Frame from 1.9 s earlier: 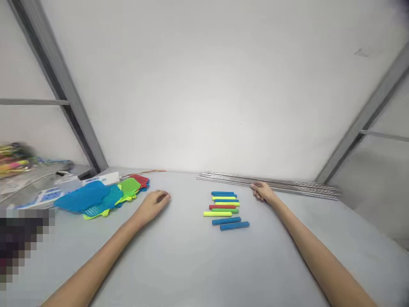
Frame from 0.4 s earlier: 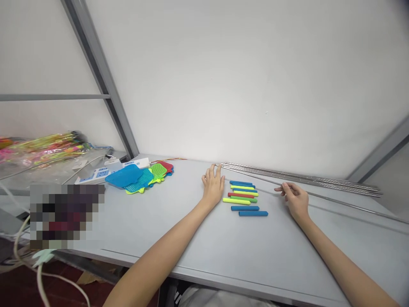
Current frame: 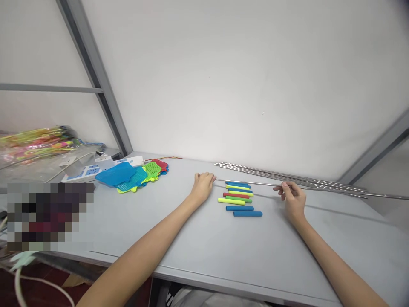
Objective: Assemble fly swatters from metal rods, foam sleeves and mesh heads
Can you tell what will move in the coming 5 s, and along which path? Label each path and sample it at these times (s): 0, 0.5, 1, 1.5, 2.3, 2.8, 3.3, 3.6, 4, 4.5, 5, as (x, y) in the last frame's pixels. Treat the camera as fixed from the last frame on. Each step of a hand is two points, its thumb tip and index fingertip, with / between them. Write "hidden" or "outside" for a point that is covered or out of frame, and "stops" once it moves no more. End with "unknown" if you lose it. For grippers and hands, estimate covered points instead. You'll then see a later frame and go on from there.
long thin metal rod: (300, 188) (306, 190) (311, 194) (307, 172) (322, 205) (320, 210) (321, 212) (322, 214) (322, 216) (319, 219) (286, 226)
left hand: (215, 177)/(215, 181) (230, 188)/(225, 195) (232, 188)/(227, 195) (224, 181)/(223, 190) (234, 198)/(228, 204) (235, 201)/(227, 207) (236, 202)/(227, 209) (236, 203)/(229, 210) (239, 206)/(232, 213) (240, 208)/(234, 215) (254, 219)/(240, 219)
right hand: (285, 184)/(281, 187) (274, 188)/(271, 191) (264, 192)/(261, 190) (272, 192)/(265, 194) (267, 192)/(267, 213) (263, 196)/(260, 215) (261, 197)/(258, 218) (260, 198)/(257, 218) (258, 199)/(255, 220) (253, 202)/(251, 223) (245, 210)/(247, 227)

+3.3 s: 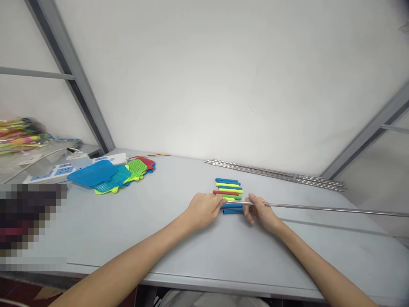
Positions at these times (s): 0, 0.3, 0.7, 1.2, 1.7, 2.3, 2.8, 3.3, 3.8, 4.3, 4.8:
long thin metal rod: (305, 207) (306, 209) (306, 211) (303, 215) (273, 222) (262, 209) (265, 208) (269, 207) (271, 211) (274, 211) (276, 207)
left hand: (225, 200)/(216, 208) (225, 202)/(218, 209) (228, 204)/(221, 212) (229, 206)/(223, 214) (242, 217)/(228, 218) (224, 196)/(205, 198) (226, 201)/(210, 204) (226, 199)/(215, 200) (222, 198)/(205, 199) (222, 196)/(204, 203) (223, 196)/(208, 204)
right hand: (250, 194)/(247, 215) (248, 195)/(245, 216) (246, 197)/(243, 218) (242, 200)/(240, 221) (233, 208)/(236, 225) (247, 199)/(244, 221) (246, 200)/(244, 222) (246, 199)/(242, 220) (243, 200)/(235, 215) (244, 199)/(234, 214) (246, 198)/(237, 213)

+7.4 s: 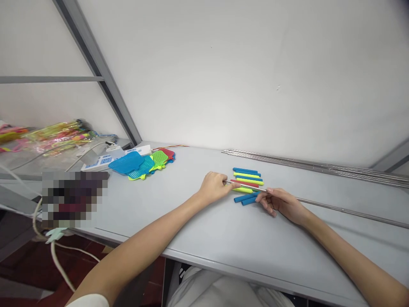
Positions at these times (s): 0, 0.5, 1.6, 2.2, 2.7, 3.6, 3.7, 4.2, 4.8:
long thin metal rod: (305, 200) (306, 199) (308, 197) (309, 199) (310, 199) (312, 199) (312, 199) (316, 197) (320, 199)
left hand: (238, 183)/(223, 190) (238, 182)/(225, 190) (237, 181)/(225, 190) (239, 183)/(224, 191) (239, 183)/(224, 191) (237, 182)/(226, 192) (237, 182)/(227, 192) (241, 186)/(230, 194) (235, 182)/(219, 187)

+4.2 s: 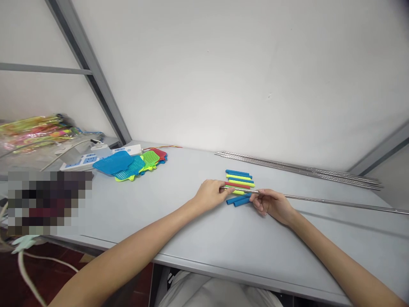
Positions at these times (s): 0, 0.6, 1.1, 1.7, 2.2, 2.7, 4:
long thin metal rod: (303, 199) (306, 200) (309, 200) (311, 200) (310, 200) (311, 199) (315, 199)
left hand: (233, 188)/(223, 196) (228, 184)/(212, 189) (229, 183)/(213, 190) (229, 184)/(221, 195) (231, 186)/(223, 195) (233, 184)/(225, 190) (221, 180)/(218, 187)
right hand: (260, 190)/(252, 200) (260, 189)/(252, 197) (261, 189)/(253, 198) (260, 190)/(252, 199) (260, 190)/(253, 200) (264, 189)/(257, 199) (269, 188)/(262, 198)

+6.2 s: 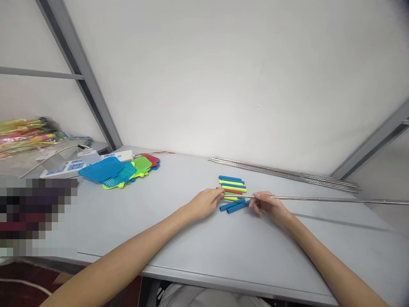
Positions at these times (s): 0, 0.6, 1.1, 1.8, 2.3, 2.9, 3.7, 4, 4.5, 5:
long thin metal rod: (308, 199) (309, 204) (310, 203) (311, 204) (311, 203) (310, 205) (312, 208) (311, 210) (313, 205) (314, 213)
left hand: (223, 195)/(221, 202) (220, 180)/(219, 189) (221, 180)/(220, 188) (222, 186)/(212, 195) (224, 188)/(215, 197) (224, 190)/(215, 199) (226, 192)/(218, 202) (226, 193)/(216, 202) (226, 194)/(218, 204) (233, 199)/(236, 190)
right hand: (256, 194)/(251, 207) (263, 192)/(256, 201) (267, 191)/(263, 202) (262, 194)/(258, 208) (261, 195)/(258, 209) (259, 196)/(257, 211) (258, 198)/(255, 213) (256, 199)/(253, 214) (256, 198)/(254, 213) (253, 197)/(248, 208)

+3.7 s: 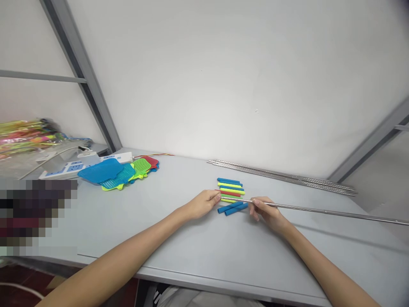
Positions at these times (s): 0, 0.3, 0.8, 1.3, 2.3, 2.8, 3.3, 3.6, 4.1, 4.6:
long thin metal rod: (307, 210) (307, 212) (308, 207) (309, 215) (311, 198) (304, 193) (309, 199) (306, 202) (302, 205) (301, 207)
left hand: (224, 195)/(216, 205) (223, 195)/(214, 204) (224, 196)/(216, 206) (231, 201)/(233, 192) (231, 204)/(226, 210) (229, 205)/(224, 212) (229, 210)/(224, 215) (227, 210)/(222, 215) (229, 213)/(223, 217) (229, 214)/(224, 218)
right hand: (255, 200)/(252, 215) (253, 202)/(251, 216) (253, 201)/(251, 215) (251, 199)/(245, 210) (253, 192)/(256, 209) (256, 189)/(250, 206) (253, 197)/(261, 219) (252, 199)/(257, 222) (249, 202)/(252, 227) (248, 202)/(252, 228)

